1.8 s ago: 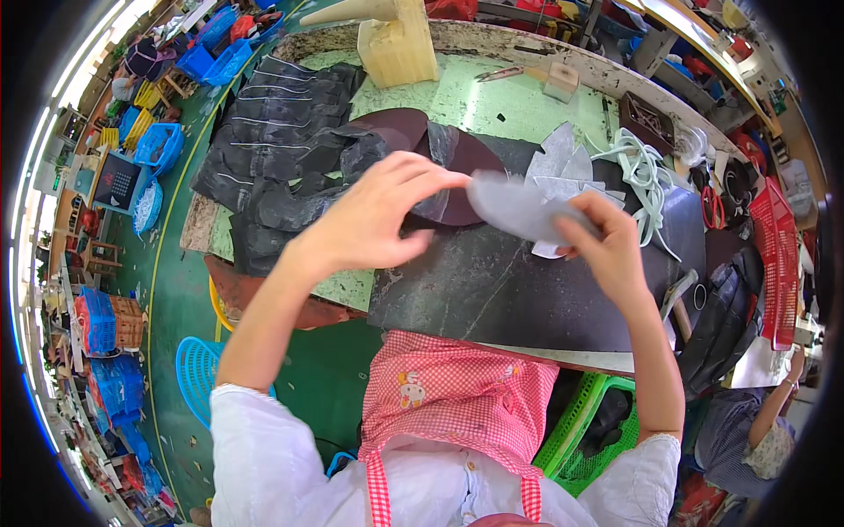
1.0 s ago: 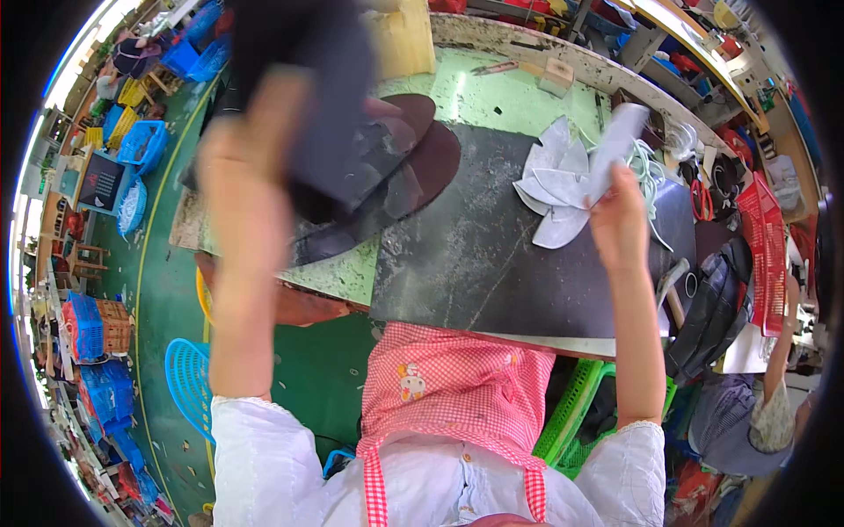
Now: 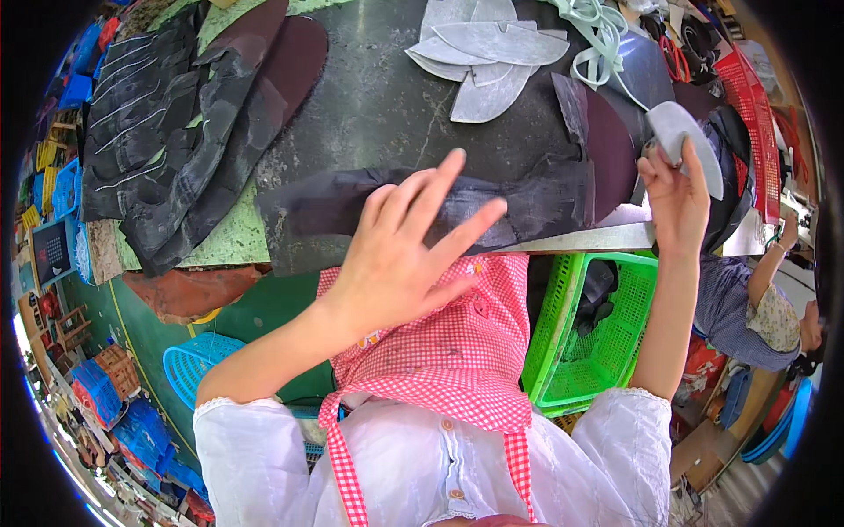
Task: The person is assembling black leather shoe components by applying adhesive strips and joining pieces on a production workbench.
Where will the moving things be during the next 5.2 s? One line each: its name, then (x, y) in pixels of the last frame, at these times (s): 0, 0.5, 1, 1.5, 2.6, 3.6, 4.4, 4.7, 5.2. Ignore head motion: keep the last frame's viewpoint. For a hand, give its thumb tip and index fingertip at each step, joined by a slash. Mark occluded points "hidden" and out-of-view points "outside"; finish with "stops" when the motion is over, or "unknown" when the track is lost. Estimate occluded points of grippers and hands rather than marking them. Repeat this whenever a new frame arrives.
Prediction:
grey half-moon heel stiffener: (686, 145) (451, 207) (430, 276) (432, 312) (441, 210) (436, 194) (449, 228) stops
black leather shoe upper with maroon toe: (455, 208) (423, 195) (423, 195) (423, 195) (423, 195) (437, 201) (495, 204) stops
left hand: (456, 256)/(482, 194) (392, 206)/(396, 206) (383, 295)/(399, 279) (401, 312)/(395, 315) (382, 188)/(368, 191) (407, 203)/(433, 170) (599, 98)/(627, 69) (577, 68)/(592, 55) (594, 72)/(606, 50)
right hand: (688, 152)/(670, 143) (519, 211)/(511, 205) (498, 286)/(477, 267) (460, 310)/(457, 295) (509, 211)/(512, 225) (476, 209)/(458, 174) (619, 82)/(621, 85) (673, 146)/(674, 152) (673, 67)/(655, 72)

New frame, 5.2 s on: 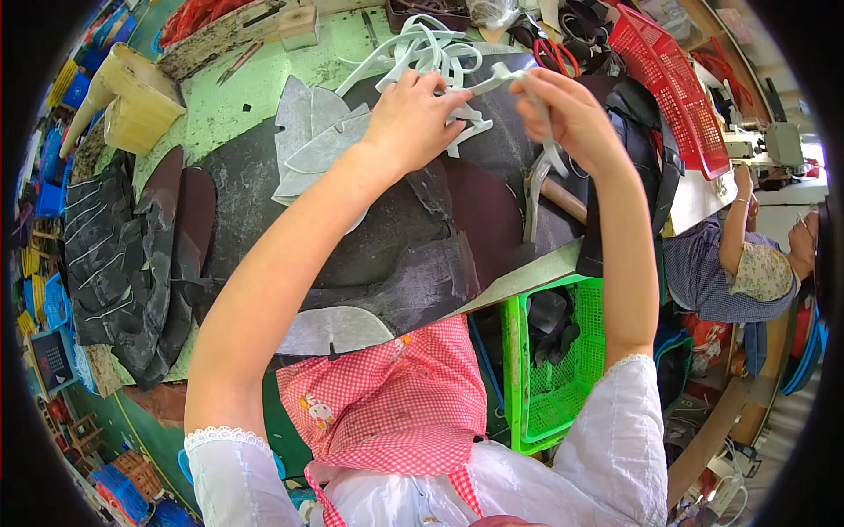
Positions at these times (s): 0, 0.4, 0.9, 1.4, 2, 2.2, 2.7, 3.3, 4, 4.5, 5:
grey half-moon heel stiffener: (332, 331) (332, 331) (347, 362) (358, 355) (358, 355) (358, 355) (358, 355) (358, 355) (358, 355) (358, 355) (379, 325)
black leather shoe upper with maroon toe: (376, 292) (376, 292) (318, 357) (329, 357) (322, 346) (322, 346) (322, 346) (322, 346) (322, 346) (359, 332) (349, 313)
white adhesive strip: (530, 99) (555, 144) (351, 308) (295, 376) (304, 365) (316, 369) (326, 351) (350, 343) (395, 321) (365, 335) (344, 302)
left hand: (457, 120)/(464, 91) (404, 132)/(417, 119) (267, 340)/(259, 307) (284, 381)/(277, 369) (287, 388)/(289, 373) (285, 382)/(294, 362) (276, 385)/(312, 367) (364, 404)/(374, 365) (407, 372)/(411, 320) (371, 384)/(393, 350) (342, 364)/(359, 340)
right hand: (529, 76)/(514, 91) (566, 123)/(527, 146) (392, 303)/(389, 292) (308, 376)/(314, 370) (320, 369)/(327, 364) (342, 374)/(348, 355) (369, 338)/(374, 334) (402, 336)/(413, 319) (438, 290)/(445, 277) (446, 290)/(454, 258) (479, 287)/(441, 274)

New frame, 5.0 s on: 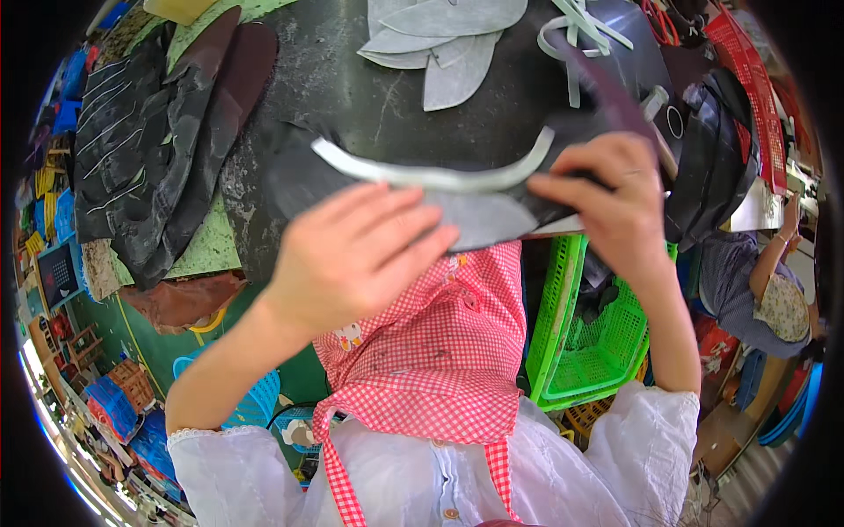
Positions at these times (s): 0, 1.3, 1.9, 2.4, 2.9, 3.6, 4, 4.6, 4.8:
grey half-moon heel stiffener: (477, 217) (461, 267) (461, 267) (461, 267) (461, 267) (461, 267) (461, 267) (408, 237) (390, 227)
black leather shoe upper with maroon toe: (442, 195) (389, 196) (406, 232) (366, 223) (371, 200) (400, 228) (421, 233) (396, 219) (364, 202)
white adhesive strip: (442, 178) (372, 207) (342, 202) (317, 198) stops
left hand: (410, 262)/(442, 235) (416, 287)/(437, 263) (314, 198)/(296, 120) (305, 194)/(284, 115) (303, 197)/(289, 170) (266, 204)/(290, 176) (254, 196)/(278, 177) (336, 274)/(365, 242) (287, 233)/(307, 213)
right hand: (582, 205)/(553, 177) (433, 205)/(450, 184) (434, 292)/(420, 217) (380, 263)/(367, 220) (369, 221)/(369, 198) (353, 277)/(330, 224) (338, 277)/(331, 246) (414, 285)/(390, 256) (525, 226)/(517, 195)

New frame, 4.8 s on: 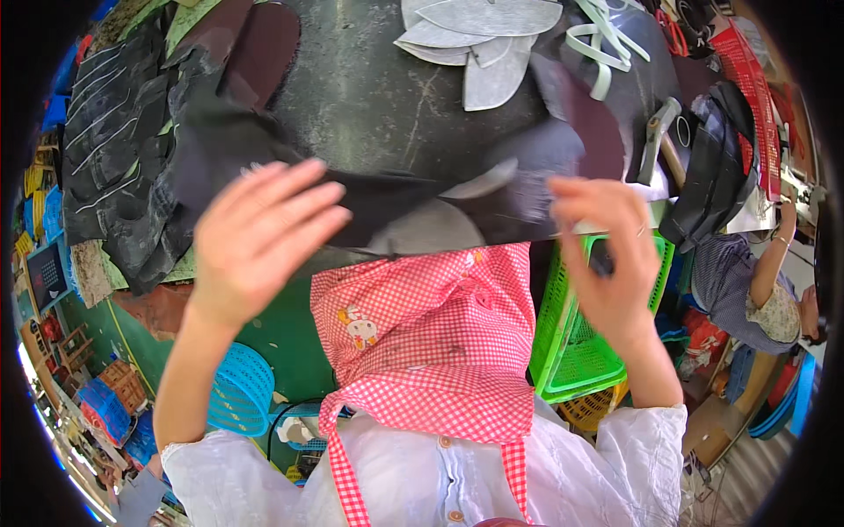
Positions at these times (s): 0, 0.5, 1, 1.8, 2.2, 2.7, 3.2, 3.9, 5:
grey half-moon heel stiffener: (425, 231) (342, 224) (342, 224) hidden hidden hidden hidden hidden hidden
black leather shoe upper with maroon toe: (396, 204) (353, 195) (442, 190) (361, 216) (382, 218) (381, 189) (359, 191) (394, 237) (401, 237)
left hand: (307, 237)/(328, 214) (494, 170)/(478, 149) (482, 170)/(469, 157) (466, 232)/(508, 188) (486, 239)/(512, 198) (474, 233)/(490, 193) (453, 225)/(457, 200) (391, 287)/(421, 244) (357, 288)/(388, 252)
right hand: (553, 230)/(550, 201) (530, 205)/(555, 136) (527, 176)/(534, 166) (565, 195)/(534, 171) (590, 169)/(555, 151) (532, 243)/(513, 172) (530, 229)/(501, 204) (543, 263)/(524, 234) (483, 296)/(449, 258)

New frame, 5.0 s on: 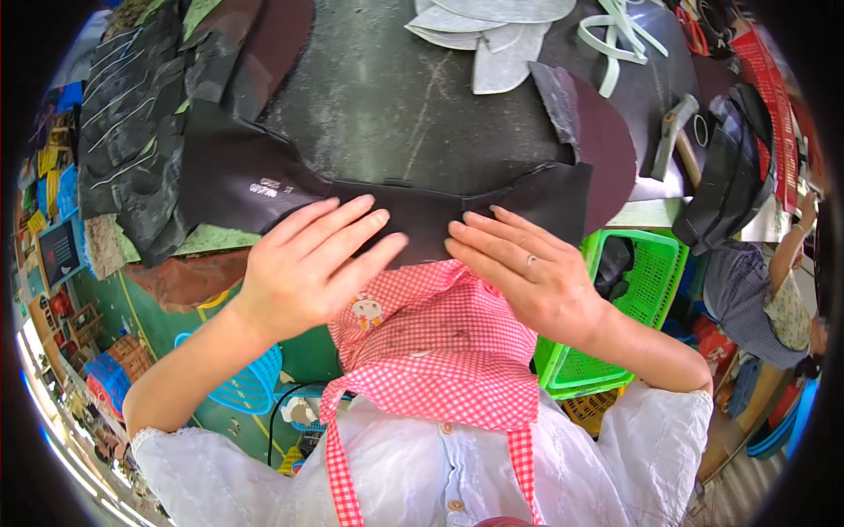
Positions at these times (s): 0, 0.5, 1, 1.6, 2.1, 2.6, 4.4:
black leather shoe upper with maroon toe: (409, 217) (471, 211) (469, 106) (470, 8) (665, 2) (722, 162) hidden
left hand: (361, 268)/(395, 232) (409, 242)/(432, 206) (468, 107)/(469, 102) outside outside/(543, 5) (131, 27)/(133, 25) (138, 19)/(146, 13)
right hand: (490, 283)/(458, 242) (555, 218)/(546, 194) (583, 149)/(528, 151) (486, 144)/(495, 117) (701, 114)/(737, 106) (752, 157)/(750, 165) outside

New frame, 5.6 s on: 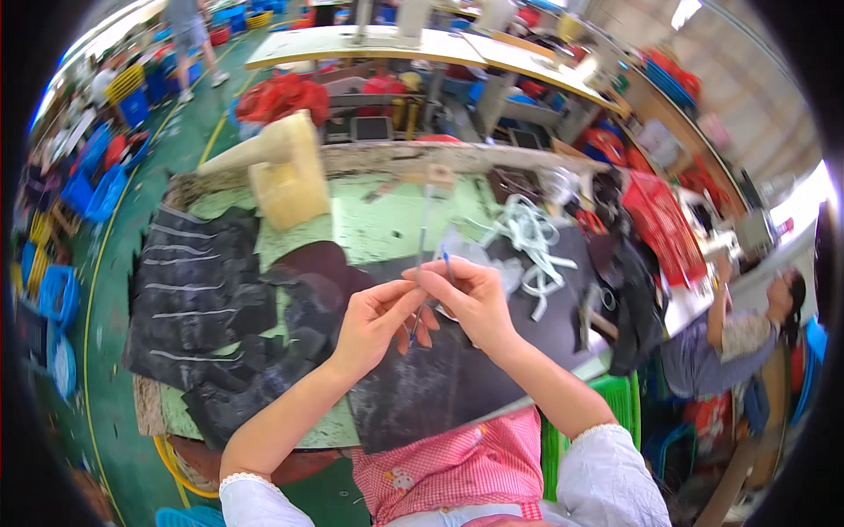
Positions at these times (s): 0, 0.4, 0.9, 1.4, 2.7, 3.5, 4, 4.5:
black leather shoe upper with maroon toe: (297, 343) (297, 343) (297, 343) (297, 343) (297, 343) (305, 350) (229, 360) (465, 406)
grey half-moon heel stiffener: (491, 287) (491, 287) (491, 287) (491, 287) (465, 287) (464, 326) (358, 335) (578, 258)
thin silver pen refill: (423, 237) hidden hidden hidden (480, 221) stops
thin pen refill with blue tip: (447, 267) (665, 323) (671, 380) (643, 357) hidden hidden hidden hidden
left hand: (416, 290)/(433, 292) (478, 224)/(480, 230) (427, 189)/(422, 193) (416, 191)/(410, 195) (461, 304)/(448, 280) (311, 286)/(283, 292) (185, 290)/(172, 274) (540, 363)/(533, 338)
right hand: (428, 268)/(413, 263) (665, 323)/(649, 334) (673, 378)/(665, 379) (655, 349)/(644, 344) (468, 283)/(461, 268) (450, 306)/(448, 298) (359, 329)/(361, 319) (584, 256)/(580, 249)

